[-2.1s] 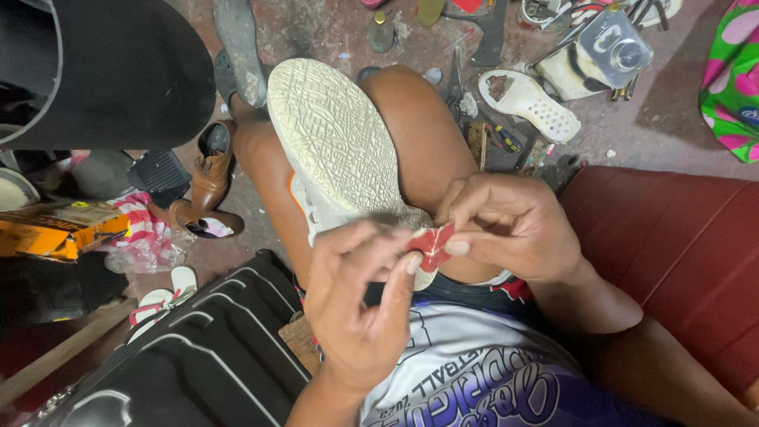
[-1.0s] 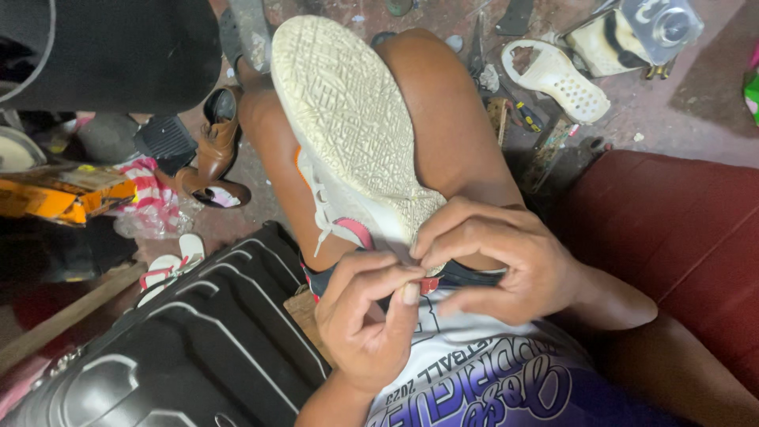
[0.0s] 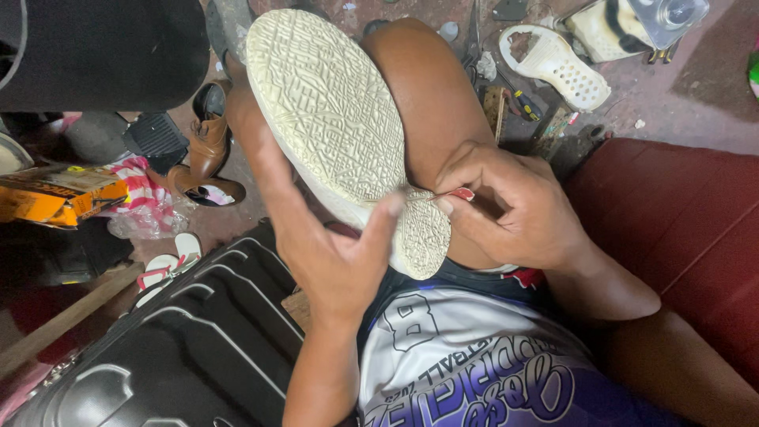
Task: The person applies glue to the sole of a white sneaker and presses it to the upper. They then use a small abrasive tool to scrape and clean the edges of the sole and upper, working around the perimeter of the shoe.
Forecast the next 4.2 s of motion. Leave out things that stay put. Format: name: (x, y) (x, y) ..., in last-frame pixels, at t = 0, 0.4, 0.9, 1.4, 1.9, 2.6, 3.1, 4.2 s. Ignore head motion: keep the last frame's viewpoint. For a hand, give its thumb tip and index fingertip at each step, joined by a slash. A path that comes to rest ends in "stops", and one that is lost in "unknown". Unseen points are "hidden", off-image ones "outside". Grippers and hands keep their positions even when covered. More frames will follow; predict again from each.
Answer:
white sneaker: (344, 136) (338, 120) (330, 110) (327, 119) (318, 126) (327, 125) stops
small red sandpaper piece: (459, 195) (436, 196) (412, 187) (393, 185) (385, 194) (392, 174) (391, 188) (386, 181)
left hand: (391, 190)/(262, 137) (352, 161)/(266, 104) (323, 145)/(272, 92) (323, 148)/(264, 96) stops
right hand: (444, 202)/(450, 190) (423, 201)/(428, 192) (396, 194)/(398, 182) (380, 186)/(378, 181) (377, 193)/(370, 184) (386, 186)/(385, 175) (380, 192)/(380, 185) (372, 191)/(379, 184)

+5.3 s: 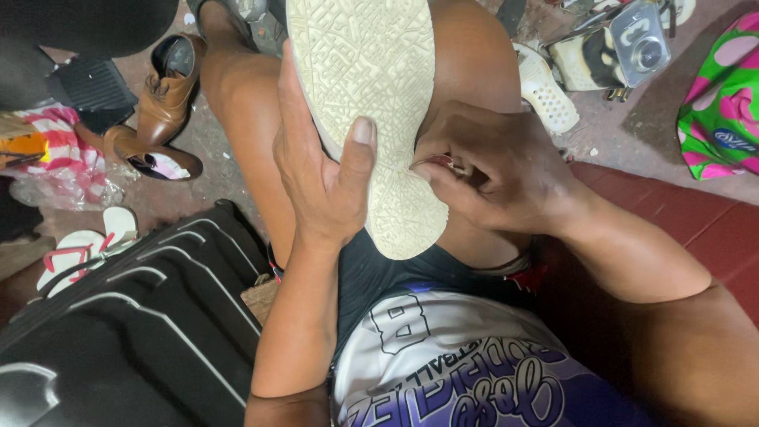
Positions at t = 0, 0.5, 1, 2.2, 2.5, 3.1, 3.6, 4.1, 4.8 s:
small red sandpaper piece: (436, 163) (427, 171) (426, 167) (422, 173) (428, 167) (431, 162) (422, 157) (430, 174) (522, 107)
left hand: (366, 122)/(290, 43) (366, 124)/(291, 50) (372, 124)/(292, 48) (372, 119)/(288, 46) (375, 117)/(292, 43) (354, 124)/(290, 49) (359, 123)/(295, 50) (349, 136)/(293, 58) (349, 135)/(290, 55)
right hand: (418, 172)/(424, 164) (405, 172)/(414, 163) (411, 175)/(417, 165) (417, 176)/(416, 167) (411, 173)/(414, 165) (412, 171)/(423, 159) (404, 158)/(411, 153) (413, 182)/(421, 170) (521, 103)/(529, 99)

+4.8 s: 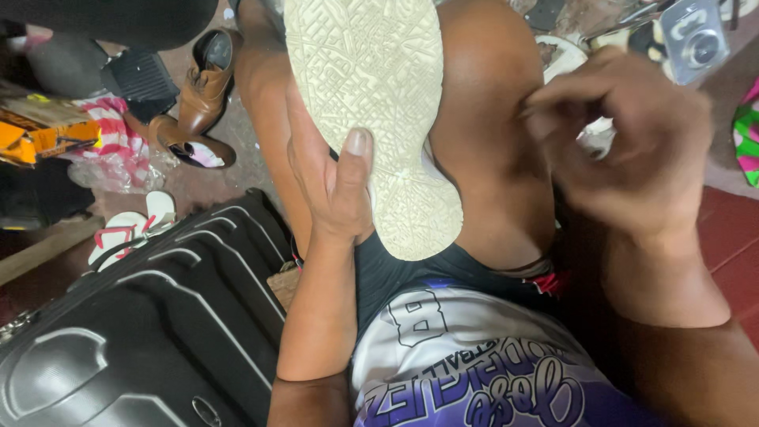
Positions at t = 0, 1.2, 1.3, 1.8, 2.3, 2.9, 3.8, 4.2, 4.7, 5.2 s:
white sneaker: (374, 101) (351, 101) (362, 80) (365, 71) (402, 86) stops
small glue bottle with nozzle: hidden (527, 7) (526, 5) outside (571, 89) (529, 93) (526, 86) (530, 87) (545, 89) (528, 99)
left hand: (362, 139)/(309, 62) (343, 152)/(300, 104) (353, 125)/(294, 78) (354, 100)/(320, 46) (380, 97)/(345, 34) (382, 95)/(342, 35) (384, 93)/(338, 34) stops
right hand: (535, 107)/(543, 104) (490, 21)/outside (486, 20)/(500, 1) outside (575, 93)/(586, 55) (532, 100)/(522, 73) (535, 76)/(512, 68) (536, 77)/(511, 69) (545, 96)/(539, 69) (529, 103)/(512, 79)

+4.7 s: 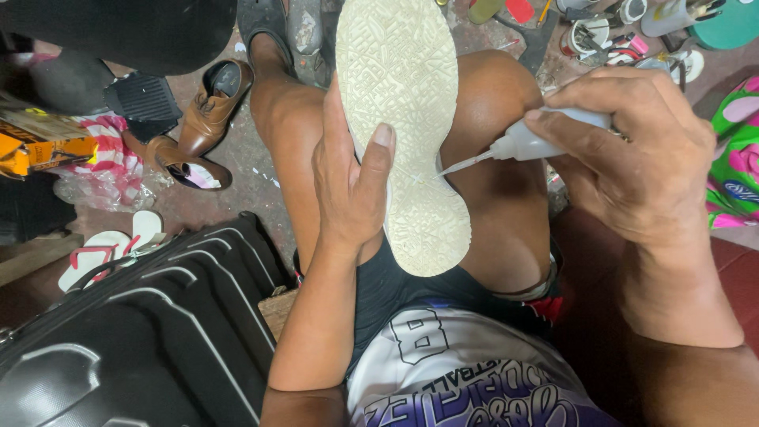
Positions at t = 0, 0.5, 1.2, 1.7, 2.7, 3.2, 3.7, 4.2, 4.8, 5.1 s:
white sneaker: (401, 125) (403, 125) (401, 127) (394, 124) (374, 139) (374, 110) (379, 109) (385, 134) stops
small glue bottle with nozzle: (540, 136) (522, 144) (516, 146) (647, 47) (515, 75) (493, 82) hidden hidden hidden hidden
left hand: (384, 128)/(343, 68) (385, 130)/(338, 70) (383, 132)/(339, 70) (370, 133)/(348, 78) (343, 137)/(347, 95) (352, 115)/(342, 70) (351, 122)/(339, 60) (363, 136)/(327, 68) (386, 192)/(318, 94) (389, 189)/(318, 91)
right hand: (539, 142)/(536, 117) (523, 147)/(509, 125) (513, 141)/(500, 127) (629, 63)/(659, 39) (511, 69)/(525, 60) (502, 62)/(510, 55) (627, 109)/(628, 72) (410, 183)/(404, 115) (402, 184)/(404, 109) (405, 182)/(404, 108)

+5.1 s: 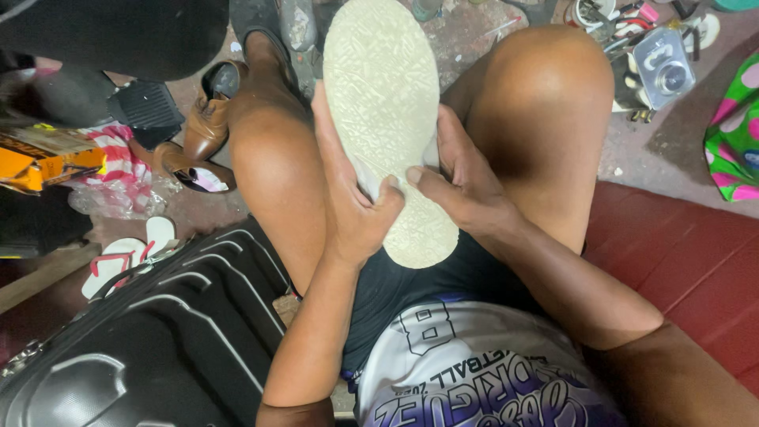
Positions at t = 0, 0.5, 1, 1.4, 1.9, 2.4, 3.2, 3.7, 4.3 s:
white sneaker: (388, 128) (386, 125) (327, 105) (397, 77) (379, 91) (377, 96) (395, 131) (390, 151) (449, 93)
left hand: (397, 185)/(322, 93) (396, 183)/(317, 89) (333, 202)/(254, 78) (405, 195)/(354, 105) (403, 206)/(346, 116) (402, 209)/(349, 126) (316, 212)/(259, 112) (307, 202)/(271, 117) (342, 215)/(295, 126)
right hand: (412, 176)/(407, 104) (404, 178)/(407, 90) (475, 150)/(398, 131) (448, 152)/(451, 108) (439, 171)/(459, 142) (440, 168)/(464, 137) (461, 201)/(476, 165) (468, 204)/(481, 175) (555, 105)/outside

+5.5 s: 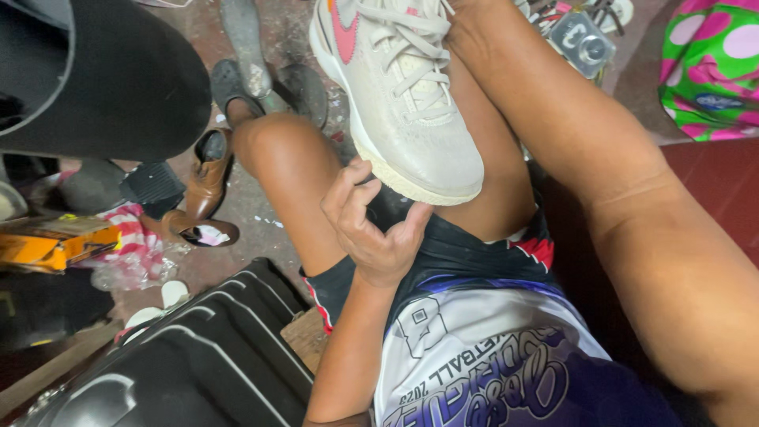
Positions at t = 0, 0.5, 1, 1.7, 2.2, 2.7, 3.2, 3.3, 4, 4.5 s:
white sneaker: (401, 89) (424, 87) (418, 91) (409, 113) (360, 80) (268, 60) (185, 195) (188, 207) (152, 98) (219, 92)
left hand: (435, 191)/(372, 184) (465, 201)/(409, 190) (468, 205)/(402, 171) (434, 217)/(413, 149) (429, 202)/(352, 146) (333, 175)/(266, 127) (202, 237)/(185, 163) (209, 229)/(196, 159) (227, 190)/(228, 133) (192, 165)/(221, 104)

